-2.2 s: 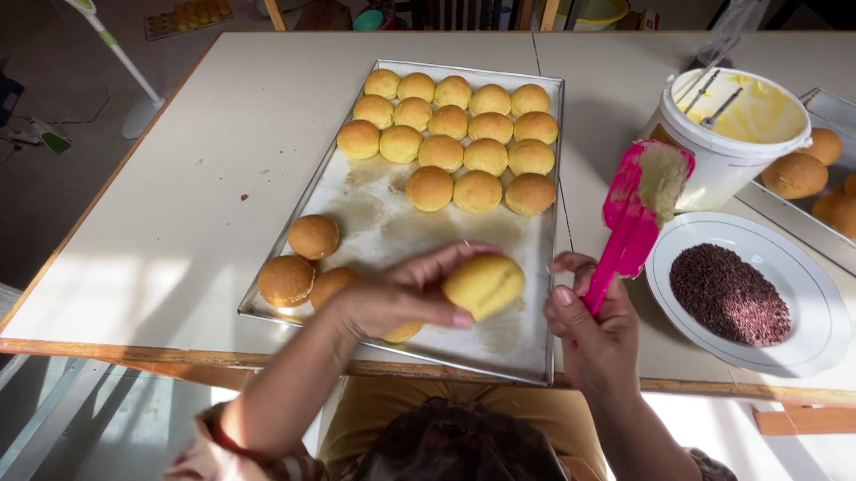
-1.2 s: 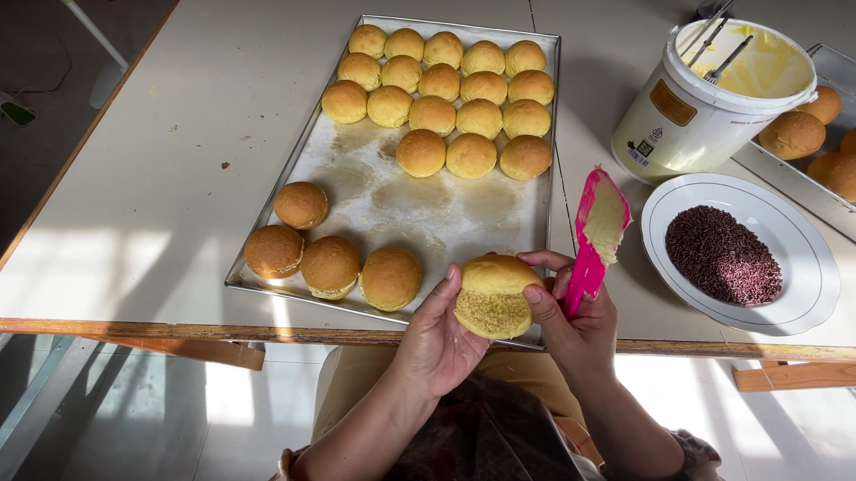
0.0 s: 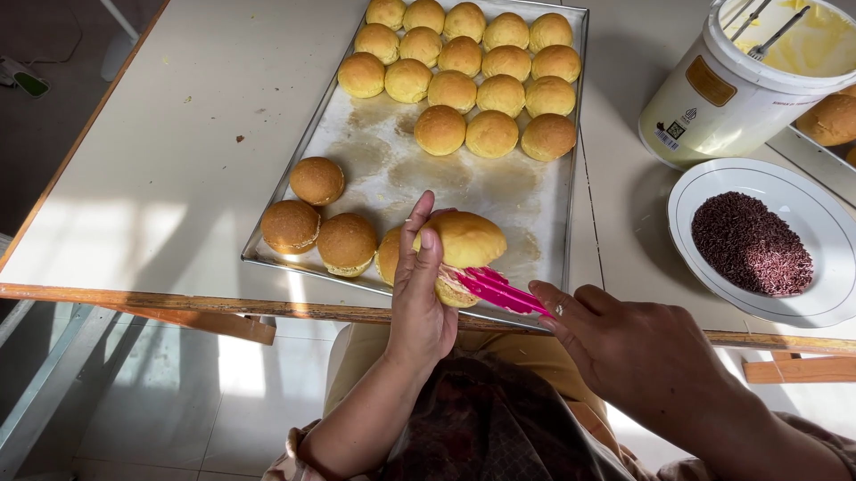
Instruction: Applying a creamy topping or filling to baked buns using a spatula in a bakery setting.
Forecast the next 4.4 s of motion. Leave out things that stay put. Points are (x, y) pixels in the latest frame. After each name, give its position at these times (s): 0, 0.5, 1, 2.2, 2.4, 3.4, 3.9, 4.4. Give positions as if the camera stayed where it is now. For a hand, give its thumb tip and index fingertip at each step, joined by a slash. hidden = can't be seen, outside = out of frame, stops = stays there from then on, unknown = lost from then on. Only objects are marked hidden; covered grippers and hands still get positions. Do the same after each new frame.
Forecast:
pink spatula: (515, 298) (523, 281) (529, 313) (618, 286) (669, 291) (563, 221) (604, 207) (627, 175)
golden bun: (461, 254) (456, 249) (438, 242) (490, 245) (508, 265) (489, 288) stops
golden bun: (440, 130) (440, 130) (440, 130) (440, 130) (440, 130) (440, 130) (445, 129) (517, 211)
left hand: (427, 233)/(431, 196) (429, 239)/(415, 198) (413, 235)/(394, 197) (471, 213)/(477, 204) (499, 233)/(504, 220) (467, 184)/(452, 151) (466, 149)/(432, 104) (539, 227)/(503, 180)
right hand: (558, 333)/(538, 283) (548, 306)/(537, 259) (570, 349)/(558, 301) (667, 343)/(659, 291) (711, 350)/(705, 305) (573, 262)/(555, 248) (607, 253)/(582, 248) (613, 220)/(589, 194)

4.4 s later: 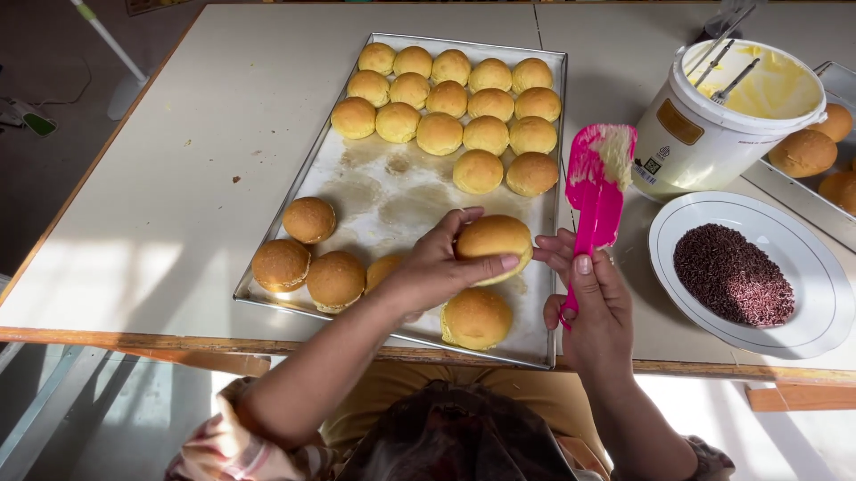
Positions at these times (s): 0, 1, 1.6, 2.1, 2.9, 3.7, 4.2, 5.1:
pink spatula: (595, 214) (524, 315) (504, 329) (501, 305) (515, 335) (525, 314) (528, 338) outside
golden bun: (494, 249) (433, 267) (436, 269) (434, 269) (421, 263) (424, 264) (411, 240) (380, 236)
left hand: (513, 265)/(481, 217) (418, 254)/(420, 222) (418, 254)/(405, 226) (424, 258)/(397, 220) (404, 246)/(385, 214) (402, 247)/(387, 216) (392, 213)/(381, 197) (404, 199)/(396, 182)
right hand: (584, 256)/(561, 231) (581, 355)/(558, 304) (574, 366)/(520, 314) (567, 345)/(518, 293) (586, 376)/(544, 327) (577, 356)/(554, 310) (595, 387)/(562, 337) outside

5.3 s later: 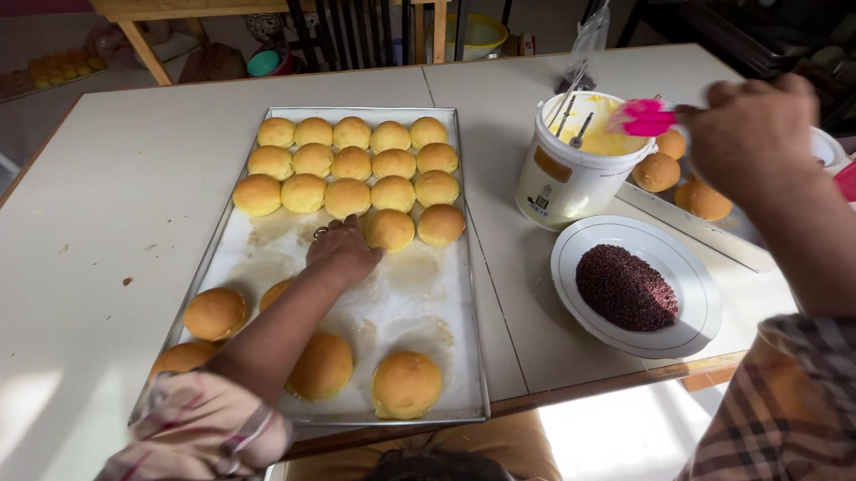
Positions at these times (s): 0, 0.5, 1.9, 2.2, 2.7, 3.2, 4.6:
pink spatula: (665, 119) hidden (667, 131) (580, 196) (547, 211) (567, 230) (512, 365)
golden bun: (389, 230) (395, 228) (461, 284) (475, 296) (462, 333) (426, 333) (401, 336)
left hand: (384, 248)/(354, 227) (417, 247)/(378, 204) (451, 306)/(451, 251) (493, 325)/(453, 261) (430, 325)/(426, 294) (412, 329)/(403, 295) (373, 340)/(402, 318)
right hand: (702, 138)/(679, 120) (611, 135)/(614, 140) (666, 166)/(648, 167) (582, 245)/(554, 238) (538, 253)/(517, 244) (565, 285)/(536, 283) (557, 400)/(538, 390)

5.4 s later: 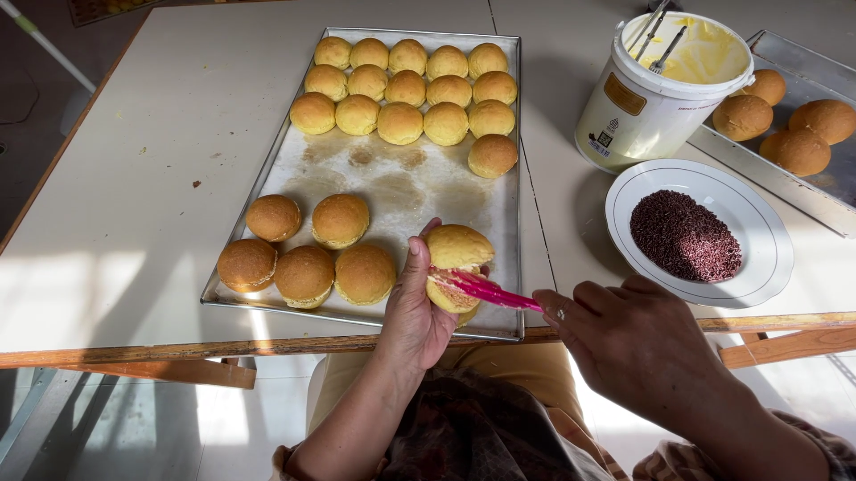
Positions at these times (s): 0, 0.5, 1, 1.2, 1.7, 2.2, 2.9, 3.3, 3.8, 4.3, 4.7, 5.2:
pink spatula: (502, 295) (519, 282) (499, 297) (511, 318) (496, 321) (502, 287) (589, 252) (557, 235) (546, 239) (594, 232) (673, 207) (659, 198)
golden bun: (456, 265) (448, 259) (430, 253) (430, 256) (423, 255) (427, 253) (351, 199) (306, 168) (294, 184) (285, 180) stops
left hand: (412, 243)/(438, 221) (411, 245)/(424, 215) (398, 241)/(398, 209) (393, 243)/(398, 210) (375, 242)/(401, 213) (384, 245)/(398, 212) (326, 166)/(332, 171) (310, 141)/(269, 138) (285, 169)/(291, 152) (371, 220)/(364, 191) (522, 177)/(486, 136) (524, 162)/(495, 139)
right hand: (557, 318)/(541, 298) (597, 291)/(546, 276) (569, 318)/(540, 301) (589, 329)/(564, 330) (560, 340)/(530, 320) (566, 309)/(533, 284) (645, 299)/(632, 268) (591, 280)/(588, 256) (580, 284)/(580, 260) (623, 278)/(624, 258) (671, 253)/(650, 243) (645, 246)/(626, 265)

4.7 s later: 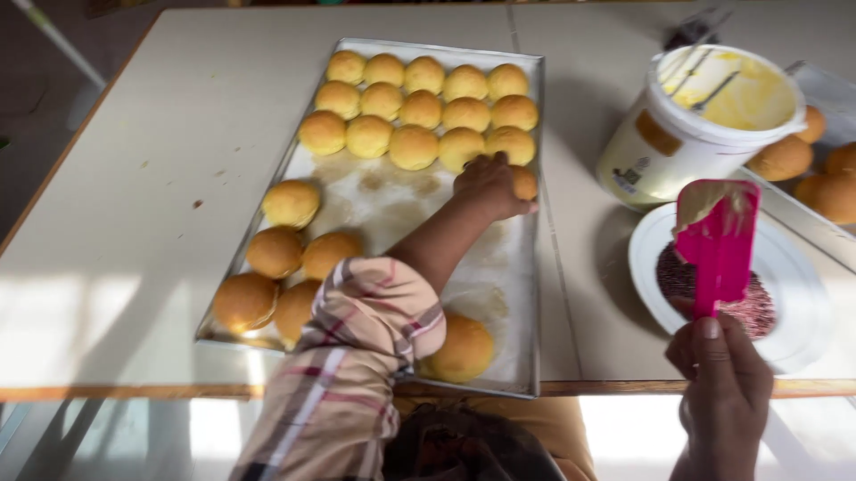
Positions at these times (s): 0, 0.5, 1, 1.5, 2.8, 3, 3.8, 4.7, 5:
pink spatula: (713, 267) (698, 257) (702, 269) (633, 305) (471, 394) (474, 408) (463, 403) (472, 363) (471, 374)
golden bun: (518, 186) (515, 188) (538, 313) (489, 331) (417, 320) (409, 320) (381, 310) (369, 322) (368, 322)
left hand: (540, 210)/(502, 163) (544, 199)/(513, 170) (539, 342)/(521, 263) (453, 317)/(478, 286) (371, 318)/(432, 305) (365, 324)/(409, 293) (348, 322)/(361, 287) (323, 345)/(356, 296) (322, 349)/(365, 296)
right hand: (710, 320)/(685, 302) (680, 310)/(658, 327) (664, 323)/(616, 319) (597, 359)/(557, 365) (525, 426)/(500, 393) (543, 449)/(517, 409) (526, 448)/(502, 407) (529, 417)/(507, 419) (524, 417)/(510, 428)

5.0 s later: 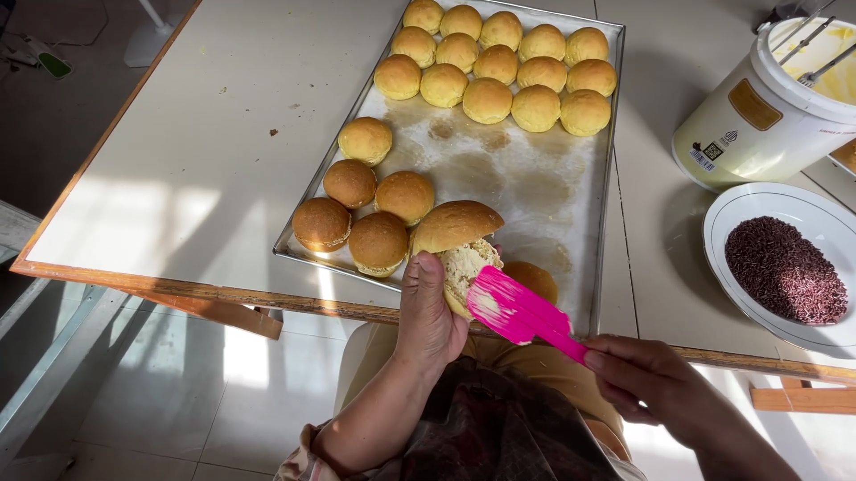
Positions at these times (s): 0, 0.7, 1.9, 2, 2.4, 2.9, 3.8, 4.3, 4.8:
pink spatula: (539, 318) (559, 297) (632, 231) (646, 223) (711, 215) (847, 210) (824, 100) outside outside
golden bun: (455, 251) (474, 258) (537, 301) (540, 300) (439, 135) (424, 146) (415, 137) stops
golden bun: (487, 100) (487, 100) (487, 100) (487, 100) (487, 100) (487, 100) (492, 99) (498, 110) (544, 118)
left hand: (424, 262)/(455, 225) (440, 265)/(467, 231) (533, 278)/(530, 254) (541, 284)/(527, 249) (444, 101)/(436, 110) (432, 142)/(424, 142) (513, 123)/(482, 75) (514, 130)/(486, 92) (576, 115)/(540, 101)
right hand: (591, 361)/(573, 372) (616, 342)/(603, 360) (624, 290)/(595, 292) (635, 285)/(611, 289) (691, 272)/(672, 275) (826, 273)/(797, 269) outside unknown

